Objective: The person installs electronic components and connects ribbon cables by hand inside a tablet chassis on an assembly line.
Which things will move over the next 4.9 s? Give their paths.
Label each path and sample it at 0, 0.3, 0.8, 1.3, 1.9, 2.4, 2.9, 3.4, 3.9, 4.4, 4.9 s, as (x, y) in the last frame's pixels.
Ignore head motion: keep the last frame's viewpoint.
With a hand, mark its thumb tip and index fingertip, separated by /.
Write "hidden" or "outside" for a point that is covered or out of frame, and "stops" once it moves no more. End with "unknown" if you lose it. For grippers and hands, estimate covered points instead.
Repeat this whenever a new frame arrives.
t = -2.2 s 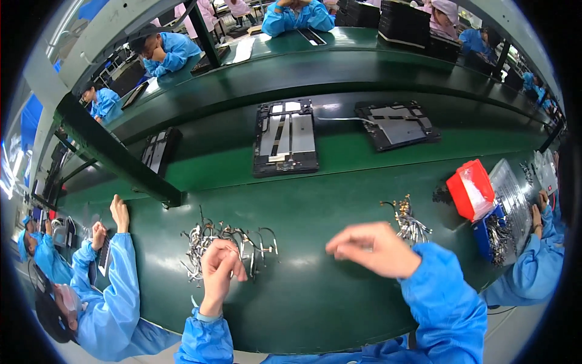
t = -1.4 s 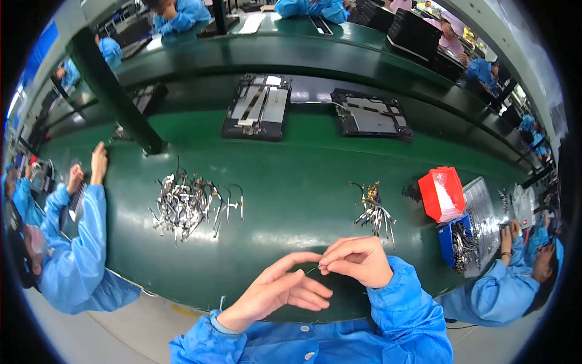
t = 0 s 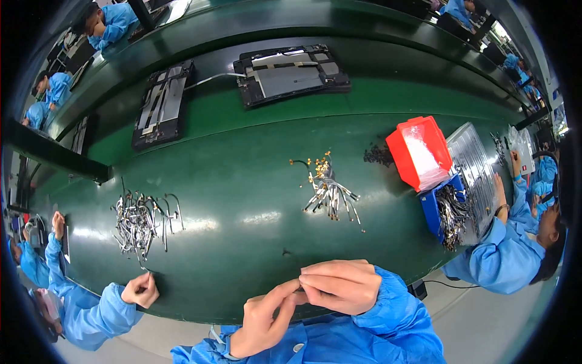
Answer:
black tablet chassis: (291, 75) (291, 75) (291, 75) (291, 75) (255, 84) (266, 175) (249, 224) (262, 221) (260, 212) stops
single black ribbon cable: hidden hidden (279, 197) (176, 124) (224, 88) (305, 275) (255, 296) (260, 307) (229, 270) (229, 229) (228, 231)
left hand: (291, 294)/(300, 278) (289, 294)/(297, 275) (257, 212)/(271, 205) (173, 153)/(182, 142) (214, 87)/(223, 86) (288, 285)/(310, 266) (238, 305)/(248, 299) (254, 310)/(265, 308) (224, 297)/(230, 289) (226, 280)/(216, 259) (223, 264)/(218, 252)
right hand: (306, 287)/(306, 276) (301, 287)/(301, 277) (423, 140)/(429, 148) (207, 113)/(200, 103) (297, 77)/(310, 59) (273, 109)/(254, 84) (290, 238)/(274, 198) (309, 262)/(314, 218) (257, 284)/(232, 272) (234, 245)/(224, 220) (235, 245)/(225, 217)

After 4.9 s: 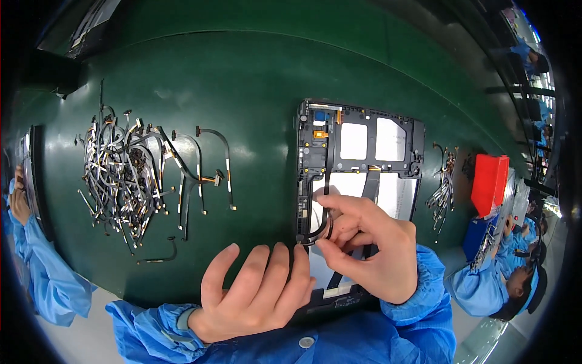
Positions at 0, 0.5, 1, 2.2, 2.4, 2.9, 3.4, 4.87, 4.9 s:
black tablet chassis: (358, 191) (358, 191) (358, 191) (358, 191) (358, 191) (354, 199) (326, 11) outside outside
single black ribbon cable: (326, 227) (325, 230) (324, 225) (320, 225) (319, 225) (316, 210) hidden hidden hidden
left hand: (303, 274)/(291, 251) (322, 286)/(320, 276) (321, 271)/(314, 267) (323, 262)/(310, 264) (323, 261)/(311, 260) (321, 293)/(297, 249) (291, 306)/(280, 279) (413, 190)/(423, 169) (416, 183)/(425, 161)
right hand: (325, 245)/(321, 199) (326, 246)/(320, 202) (336, 219)/(333, 205) (344, 240)/(339, 213) (336, 232)/(332, 194) (384, 256)/(408, 217) (393, 39)/(405, 14) (421, 226)/(431, 209) (423, 224)/(431, 207)

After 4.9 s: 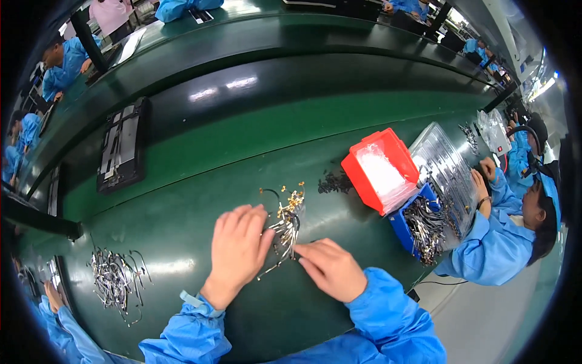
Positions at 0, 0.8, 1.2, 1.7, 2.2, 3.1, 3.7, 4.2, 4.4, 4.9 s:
bunch of ribbon cables with orange connectors: (286, 226) (289, 232) (279, 235) (282, 232) (286, 238) stops
small black rubber cap: hidden hidden (319, 196) (316, 203) (314, 204) (311, 208) (303, 213) stops
left hand: (270, 234)/(263, 214) (310, 275)/(308, 245) (298, 288)/(294, 256) (314, 259)/(302, 239) (317, 265)/(308, 243) (316, 263)/(305, 243) (315, 245)/(308, 233) (317, 249)/(305, 235) (314, 262)/(302, 245) (313, 263)/(299, 244)
right hand: (306, 260)/(299, 244) (341, 204)/(327, 188) (331, 207)/(326, 193) (325, 212)/(321, 200) (323, 214)/(320, 203) (320, 220)/(316, 207) (317, 235)/(310, 217) (313, 237)/(309, 220) (340, 220)/(338, 197) (337, 213)/(336, 202)

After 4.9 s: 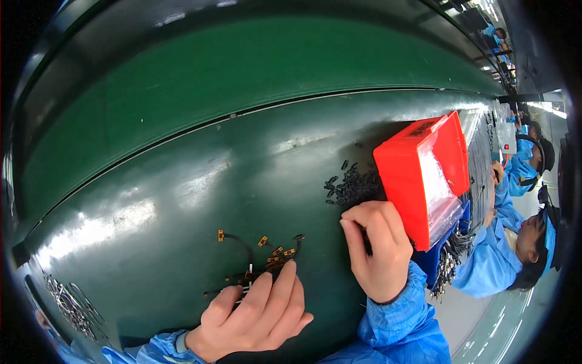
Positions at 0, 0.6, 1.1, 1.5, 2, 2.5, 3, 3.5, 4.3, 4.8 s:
bunch of ribbon cables with orange connectors: (264, 268) (264, 260) (269, 264) (268, 264) (269, 259) (266, 258) (267, 255) (276, 256) (274, 262) (264, 261)
small black rubber cap: (342, 219) (292, 244) (303, 247) (301, 246) (310, 239) (310, 239) (310, 239) (310, 239) hidden hidden
small black rubber cap: hidden hidden hidden hidden hidden (326, 203) (338, 213) (324, 228) (309, 248) hidden
left hand: (308, 313)/(286, 279) (316, 313)/(287, 280) (321, 315)/(298, 288) (319, 316)/(293, 290) (314, 312)/(293, 286) (311, 313)/(298, 286) (309, 309)/(291, 274) (315, 310)/(300, 276) (321, 310)/(301, 277) (315, 310)/(298, 279)
right hand: (347, 224)/(351, 212) (308, 250)/(300, 233) (322, 254)/(316, 241) (321, 260)/(311, 244) (371, 250)/(357, 234) (333, 209)/(338, 198) (341, 225)/(344, 207) (333, 229)/(332, 212) (330, 268)/(312, 247) (348, 252)/(333, 237)

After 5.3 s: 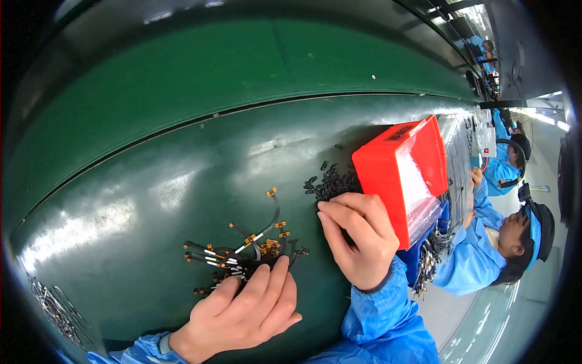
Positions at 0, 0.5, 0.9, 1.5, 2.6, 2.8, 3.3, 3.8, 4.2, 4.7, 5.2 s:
bunch of ribbon cables with orange connectors: (246, 257) (248, 260) (245, 259) (245, 261) (244, 266) (245, 264) (244, 254) (243, 251) (241, 246) (242, 246) (249, 240)
small black rubber cap: (317, 209) (314, 226) (317, 222) (326, 227) (284, 247) (285, 243) hidden hidden hidden hidden hidden
left hand: (297, 309)/(280, 279) (299, 311)/(280, 289) (297, 310)/(280, 287) (296, 309)/(277, 281) (298, 310)/(277, 287) (296, 306)/(278, 284) (291, 301)/(275, 281) (289, 299)/(274, 280) (294, 283)/(281, 258) (301, 289)/(279, 257) (286, 281)/(279, 242)
right hand: (327, 216)/(326, 204) (321, 230)/(323, 220) (322, 230)/(327, 216) (329, 228)/(332, 220) (303, 270)/(291, 246) (306, 272)/(293, 248) (331, 187)/(330, 157) (330, 174)/(331, 164) (329, 189)/(332, 178) (324, 235)/(328, 221) (287, 225)/(307, 217)

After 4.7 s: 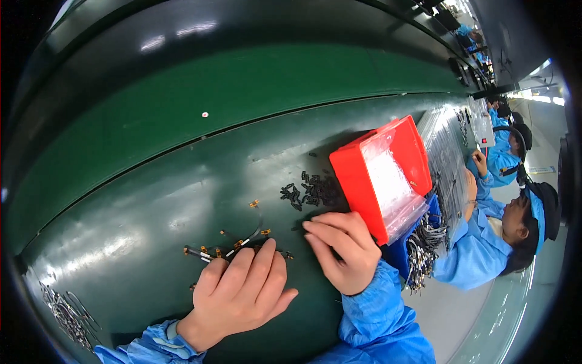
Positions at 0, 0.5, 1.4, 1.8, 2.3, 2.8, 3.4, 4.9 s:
bunch of ribbon cables with orange connectors: (236, 249) (240, 242) (238, 265) (237, 267) (238, 268) (242, 262) (232, 247) (223, 257)
small black rubber cap: (296, 228) (297, 230) (297, 232) (272, 238) (279, 239) (281, 233) hidden hidden
left hand: (291, 286)/(270, 258) (277, 279)/(268, 244) (290, 305)/(272, 286) (295, 299)/(271, 287) (297, 300)/(273, 285) (301, 301)/(276, 278) (287, 284)/(268, 263) (295, 277)/(265, 258)
right hand: (311, 236)/(310, 223) (277, 230)/(293, 221) (305, 238)/(304, 228) (282, 245)/(280, 236) (292, 263)/(282, 239) (295, 255)/(285, 235) (316, 188)/(318, 147) (275, 223)/(265, 212)

